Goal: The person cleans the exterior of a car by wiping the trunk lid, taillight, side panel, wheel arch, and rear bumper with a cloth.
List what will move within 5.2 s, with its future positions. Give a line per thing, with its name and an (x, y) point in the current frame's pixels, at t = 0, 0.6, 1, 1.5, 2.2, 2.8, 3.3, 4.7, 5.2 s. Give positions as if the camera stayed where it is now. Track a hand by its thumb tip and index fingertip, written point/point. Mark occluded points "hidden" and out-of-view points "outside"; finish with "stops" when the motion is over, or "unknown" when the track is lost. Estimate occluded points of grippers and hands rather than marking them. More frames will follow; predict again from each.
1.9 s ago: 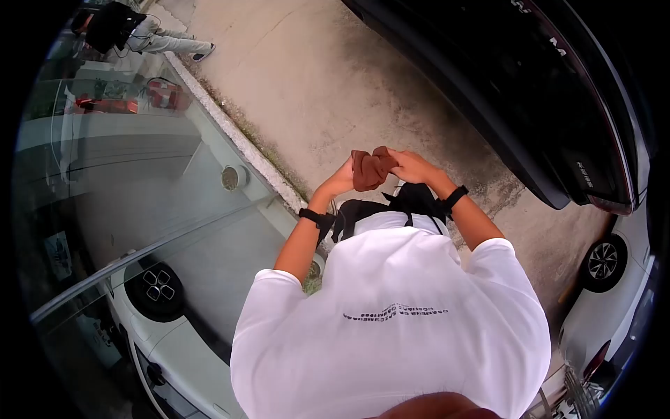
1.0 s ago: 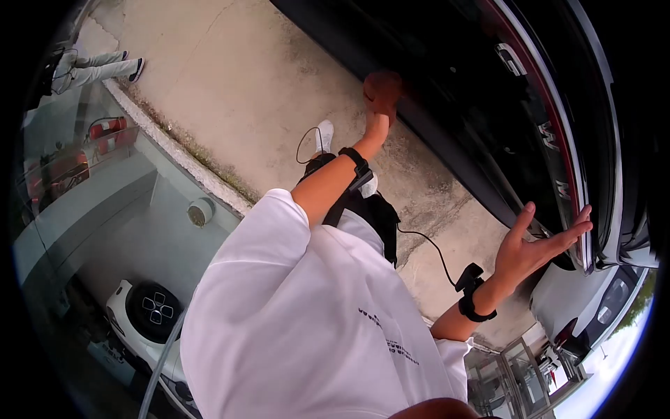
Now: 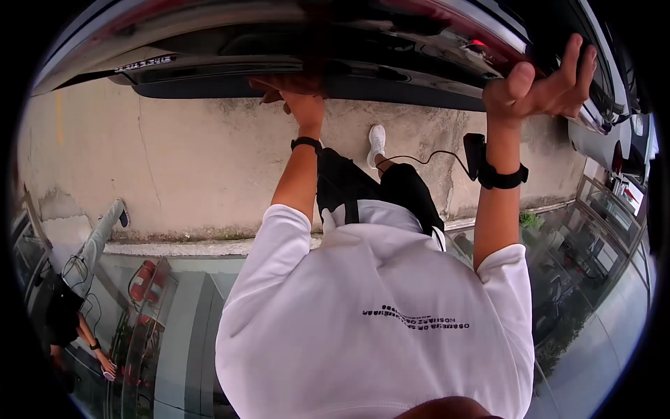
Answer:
brown cleaning cloth: (288, 86) (366, 88) (453, 108) (423, 94) (388, 87) (466, 99) (516, 125) (595, 154) (584, 138)
left hand: (316, 84)/(298, 71) (383, 96)/(366, 81) (459, 126)/(453, 102) (438, 99)/(425, 92) (387, 101)/(374, 85) (466, 122)/(466, 103) (520, 141)/(512, 138) (583, 170)/(586, 162) (567, 163)/(571, 141)
right hand: (530, 68)/(574, 36) (427, 154)/(426, 136) (464, 151)/(472, 132) (431, 119)/(438, 94) (413, 120)/(409, 92) (481, 124)/(477, 109) (506, 130)/(505, 120) (592, 156)/(599, 151) (580, 159)/(589, 145)

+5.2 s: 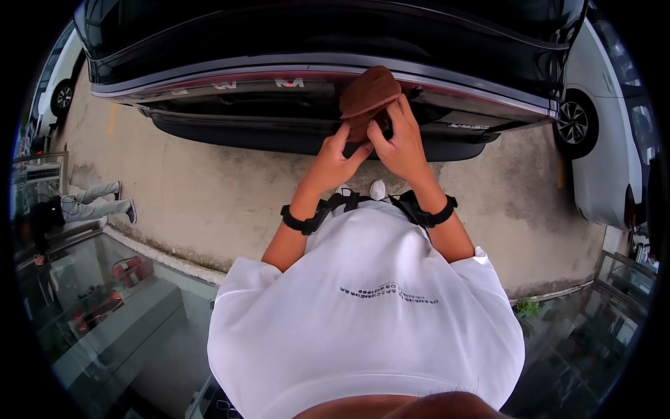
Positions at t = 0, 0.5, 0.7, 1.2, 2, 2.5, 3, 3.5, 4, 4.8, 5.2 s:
brown cleaning cloth: (368, 100) (494, 133) (460, 131) (291, 120) (156, 82) (403, 36) (216, 48) (393, 38) (539, 73) (504, 180) (542, 150)
left hand: (370, 145)/(364, 116) (479, 171)/(482, 150) (460, 155)/(463, 150) (300, 137)/(293, 110) (156, 71)/(140, 78) (423, 81)/(416, 52) (225, 51)/(193, 34) (413, 57)/(410, 15) (540, 100)/(555, 76) (504, 182)/(506, 166) (538, 173)/(546, 156)
right hand: (369, 126)/(371, 101) (506, 144)/(504, 134) (464, 146)/(465, 132) (333, 150)/(313, 135) (486, 49)/(498, 24) (487, 53)/(496, 29) (497, 80)/(518, 57) (495, 78)/(511, 57) (525, 155)/(525, 152) (516, 179)/(524, 157) (521, 175)/(524, 149)

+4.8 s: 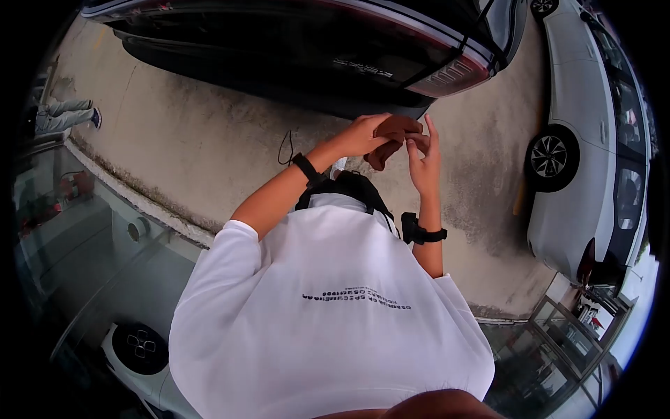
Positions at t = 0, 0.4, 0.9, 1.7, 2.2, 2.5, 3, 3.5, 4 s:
brown cleaning cloth: (392, 137) (443, 98) (480, 108) (488, 75) (496, 82) (472, 76) (481, 75) (454, 86) (433, 106)
left hand: (391, 139)/(399, 122) (427, 125)/(437, 97) (492, 109)/(473, 101) (485, 96)/(498, 79) (482, 88)/(488, 65) (453, 85)/(444, 65) (468, 85)/(450, 69) (445, 99)/(430, 85) (413, 101)/(420, 88)
right hand: (410, 141)/(428, 115) (407, 127)/(421, 97) (487, 110)/(473, 109) (496, 93)/(470, 87) (513, 104)/(493, 89) (497, 87)/(479, 72) (503, 72)/(489, 71) (474, 96)/(463, 92) (450, 114)/(447, 108)

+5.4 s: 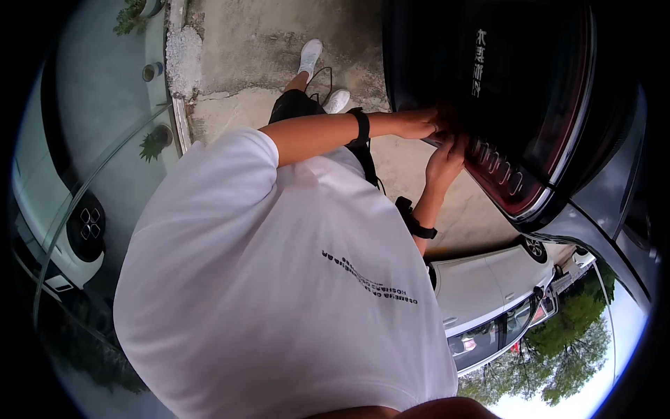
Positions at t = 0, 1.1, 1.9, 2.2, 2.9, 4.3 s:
brown cleaning cloth: (446, 122) (418, 103) (432, 55) (438, 7) (421, 90) (462, 72)
left hand: (434, 131)/(435, 119) (419, 84)/(425, 100) (444, 74)/(441, 55) (448, 3)/outside (434, 95)/(424, 71) (480, 44)/(489, 56)
right hand: (451, 135)/(457, 126) (428, 106)/(447, 103) (513, 186)/(524, 170) (558, 185)/(578, 181) (542, 170)/(571, 170) (537, 190)/(565, 194)

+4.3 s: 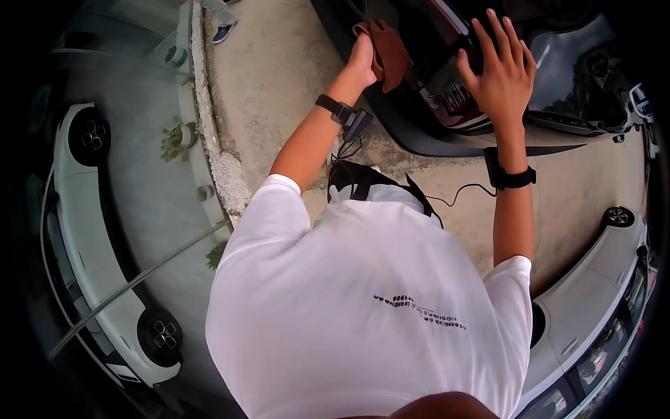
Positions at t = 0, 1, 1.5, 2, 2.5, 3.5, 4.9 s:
brown cleaning cloth: (385, 54) (384, 57) (403, 91) (363, 23) (382, 23) (386, 9) (426, 66)
left hand: (372, 27)/(389, 30) (368, 32)/(381, 34) (396, 78)/(399, 76) (378, 27)/(372, 24) (403, 42)/(390, 20) outside (447, 65)/(447, 63)
right hand: (465, 47)/(471, 20) (472, 49)/(479, 27) (471, 49)/(475, 26) (474, 55)/(480, 30) stops

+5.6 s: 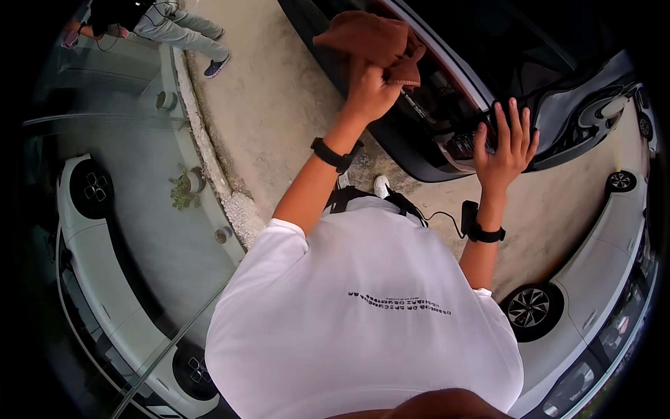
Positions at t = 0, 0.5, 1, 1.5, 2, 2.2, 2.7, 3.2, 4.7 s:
brown cleaning cloth: (372, 44) (445, 93) (452, 79) (447, 198) (395, 147) (393, 142) (401, 160) (396, 156) (448, 176)
left hand: (410, 82)/(405, 66) (473, 134)/(468, 117) (480, 116)/(474, 103) (431, 213)/(433, 197) (394, 154)/(391, 139) (390, 144)/(389, 133) (407, 168)/(411, 156) (396, 148)/(396, 142) (461, 185)/(451, 171)
right hand: (487, 125)/(495, 106) (489, 138)/(492, 122) (429, 185)/(438, 158) (421, 188)/(417, 181) (396, 150)/(391, 150) (391, 145)/(393, 138) (430, 201)/(439, 184) (395, 176)/(394, 155) (454, 192)/(457, 185)

